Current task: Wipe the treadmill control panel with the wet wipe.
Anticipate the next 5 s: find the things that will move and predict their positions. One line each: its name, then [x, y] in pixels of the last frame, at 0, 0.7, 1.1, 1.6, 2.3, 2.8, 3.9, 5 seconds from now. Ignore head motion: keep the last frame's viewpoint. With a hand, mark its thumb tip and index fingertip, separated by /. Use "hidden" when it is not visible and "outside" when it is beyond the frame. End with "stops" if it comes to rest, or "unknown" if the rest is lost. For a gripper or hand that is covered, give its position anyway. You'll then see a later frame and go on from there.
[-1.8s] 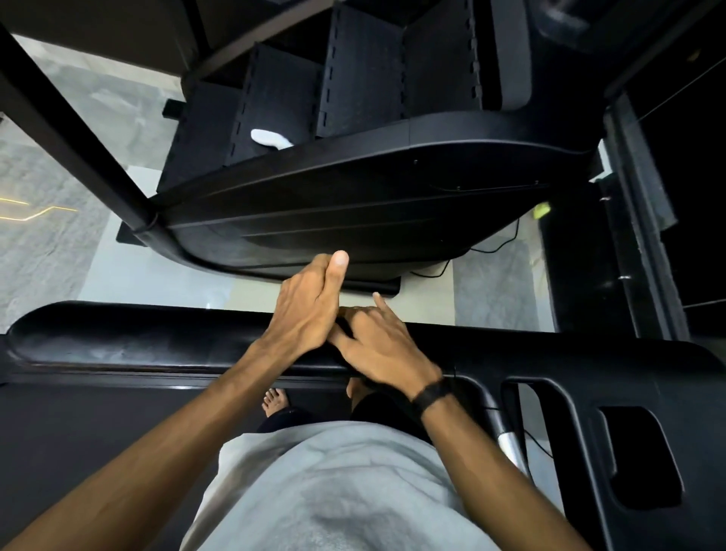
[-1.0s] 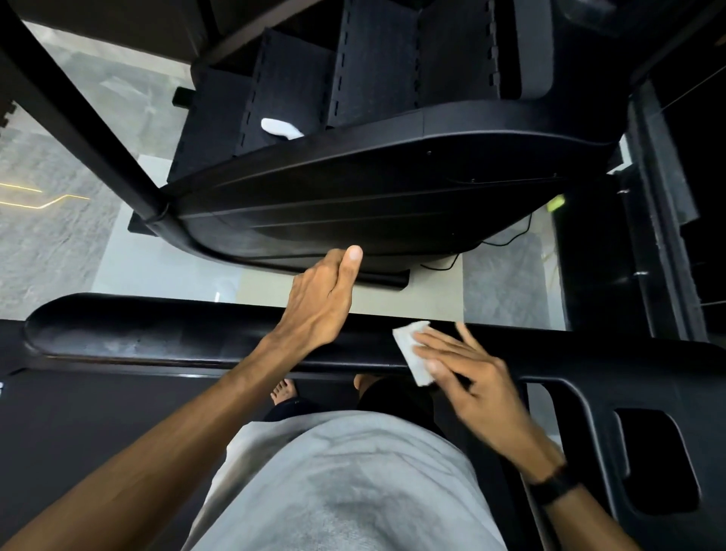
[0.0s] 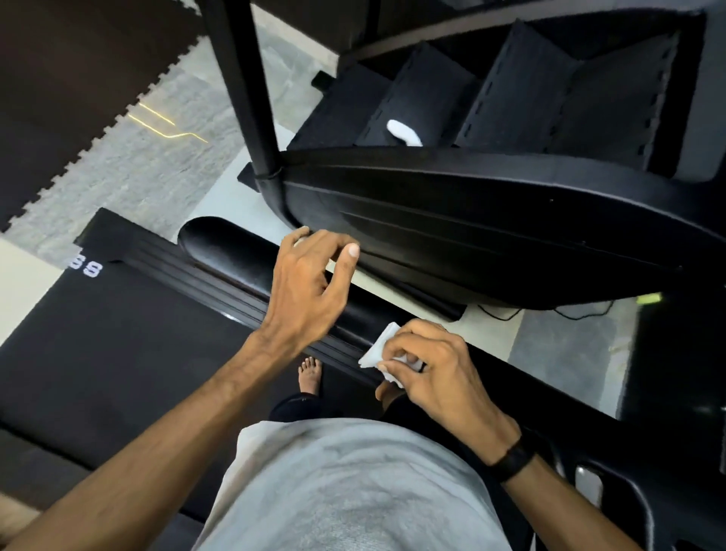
white wet wipe: [383, 351] [236, 285] [190, 261] [222, 259] [184, 238] [227, 286] [556, 440] [544, 424]
left hand: [350, 242]/[353, 254] [139, 272]/[163, 271] [158, 279]/[178, 279] [152, 278]/[174, 278] [160, 263]/[183, 264] [163, 262]/[194, 268] [543, 338]/[531, 353] [584, 350]/[564, 362]
right hand: [383, 365]/[391, 363] [241, 294]/[249, 287] [176, 254]/[183, 246] [221, 252]/[217, 244] [174, 229]/[186, 230] [227, 282]/[236, 269] [571, 439]/[565, 443] [565, 423]/[555, 430]

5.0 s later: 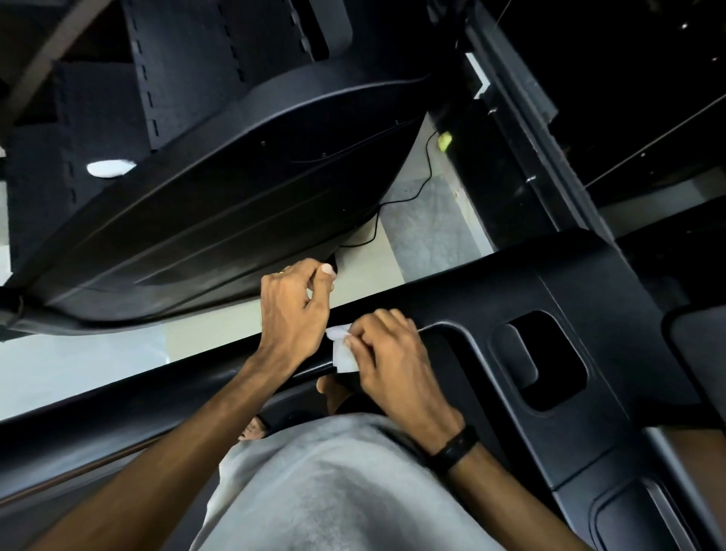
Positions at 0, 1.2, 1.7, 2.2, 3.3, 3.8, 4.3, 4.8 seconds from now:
white wet wipe: [344, 349] [344, 336] [332, 322] [346, 308] hidden [343, 302] [376, 295] [409, 288]
left hand: [324, 265]/[332, 281] [332, 260]/[334, 282] [321, 249]/[333, 272] [301, 230]/[318, 254] [284, 222]/[308, 248] [276, 229]/[301, 256] [286, 233]/[309, 260] [310, 231]/[329, 258]
right hand: [353, 335]/[358, 343] [356, 331]/[361, 338] [345, 320]/[350, 321] [353, 306]/[354, 310] [304, 310]/[334, 323] [295, 336]/[301, 319] [380, 266]/[394, 281] [413, 292]/[405, 278]

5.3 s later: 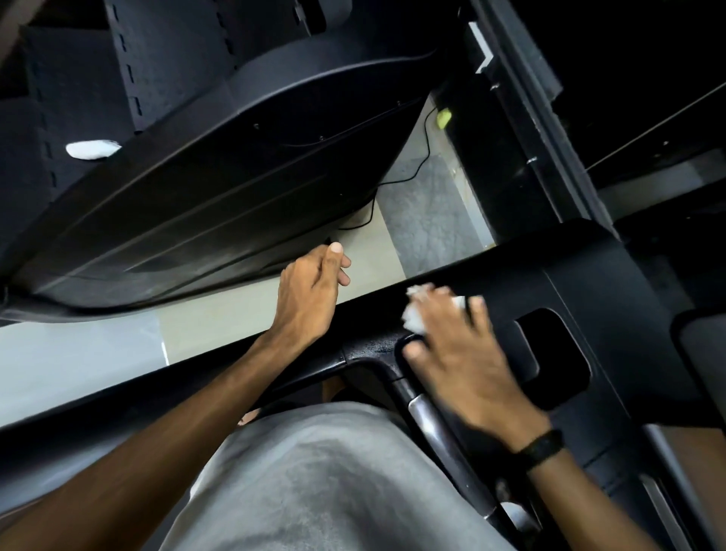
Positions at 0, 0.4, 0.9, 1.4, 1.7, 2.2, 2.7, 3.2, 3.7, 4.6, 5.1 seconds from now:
white wet wipe: [424, 310] [423, 313] [461, 321] [521, 272] [501, 289] [434, 280] hidden hidden hidden [426, 310] [472, 323]
left hand: [334, 242]/[351, 267] [360, 248]/[373, 273] [369, 249]/[379, 273] [369, 249]/[380, 274] [369, 249]/[381, 276] [349, 237]/[362, 247] [334, 210]/[347, 226] [332, 210]/[345, 227] [313, 214]/[332, 232] [363, 227]/[372, 250] [389, 236]/[392, 256]
right hand: [430, 329]/[439, 284] [409, 345]/[430, 290] [425, 361]/[459, 307] [477, 290]/[516, 264] [484, 313]/[508, 271] [445, 288]/[438, 258] [383, 274]/[377, 278] [323, 298]/[330, 293] [350, 276]/[373, 289] [443, 338]/[447, 284] [445, 373]/[477, 314]

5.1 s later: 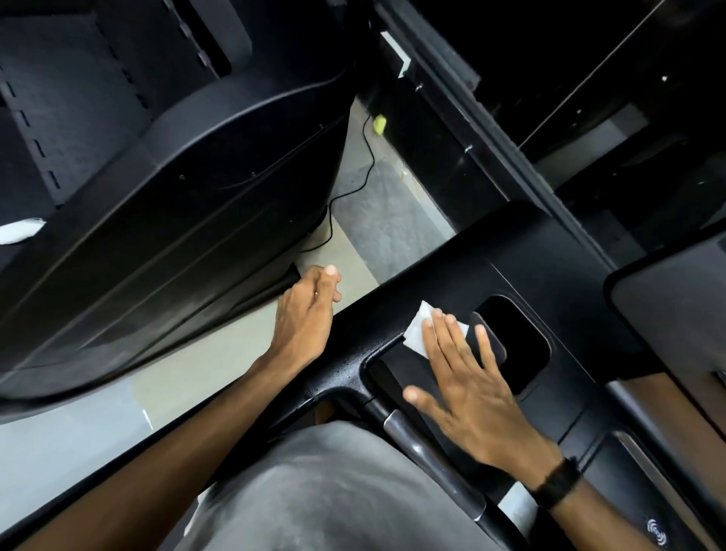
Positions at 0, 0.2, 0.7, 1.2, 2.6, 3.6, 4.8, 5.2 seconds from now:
white wet wipe: [427, 331] [445, 285] [437, 282] [442, 273] hidden [456, 242] [580, 344] [563, 314]
left hand: [328, 265]/[340, 281] [354, 265]/[360, 283] [393, 269]/[388, 271] [396, 274]/[385, 269] [395, 266]/[385, 253] [398, 268]/[387, 257] [447, 278]/[435, 262] [447, 282]/[437, 258]
right hand: [409, 387]/[432, 320] [426, 318]/[448, 268] [431, 318]/[450, 267] [434, 311]/[441, 262] [437, 219]/[462, 223] [430, 254]/[464, 233] [515, 337]/[592, 350] [514, 313]/[566, 316]

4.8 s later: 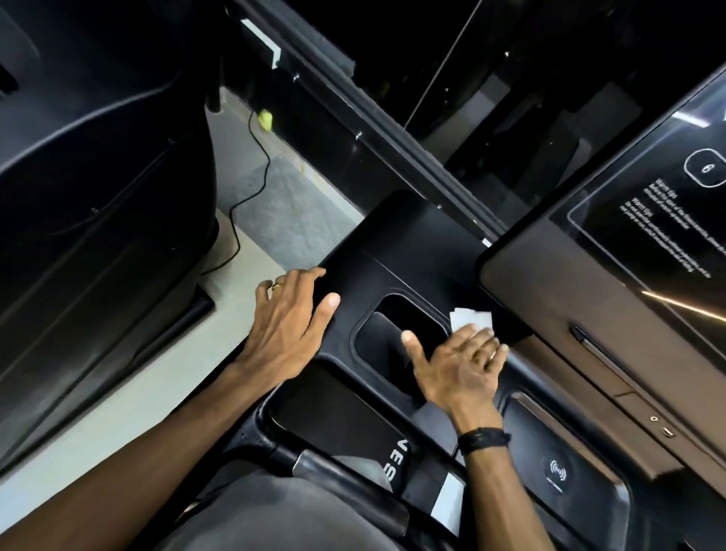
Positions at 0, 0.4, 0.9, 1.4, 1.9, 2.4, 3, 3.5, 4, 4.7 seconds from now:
white wet wipe: [470, 324] [451, 299] [466, 354] [463, 364] [430, 407] [432, 419] [355, 377] [299, 371] [389, 419] [451, 466]
left hand: [332, 293]/[322, 275] [332, 298]/[322, 272] [334, 301]/[323, 275] [340, 306]/[330, 277] [336, 297]/[327, 271] [330, 295]/[324, 272] [324, 290]/[320, 272] [298, 273]/[307, 265] [308, 285]/[311, 267] [321, 288]/[319, 273]
right hand: [413, 333]/[482, 324] [406, 311]/[456, 298] [412, 366]/[471, 351] [419, 372]/[465, 352] [355, 415]/[416, 378] [361, 446]/[426, 402] [371, 399]/[360, 382] [309, 368]/[323, 269] [390, 432]/[472, 346] [458, 475]/[511, 367]

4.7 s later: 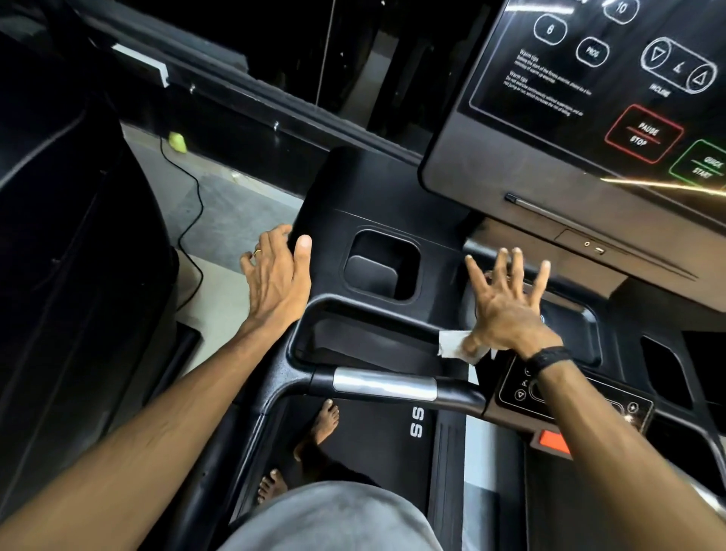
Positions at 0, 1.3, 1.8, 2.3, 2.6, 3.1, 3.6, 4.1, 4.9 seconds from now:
white wet wipe: [456, 344] [452, 259] [452, 277] [432, 297] [430, 255] [421, 283] [360, 290] [353, 284] hidden
right hand: [463, 349]/[473, 250] [408, 270]/[445, 249] [405, 279]/[445, 261] [383, 314]/[421, 287] [392, 263]/[422, 242] [378, 313]/[401, 277] [354, 295]/[361, 287] [337, 303]/[361, 291] [317, 270]/[348, 302]

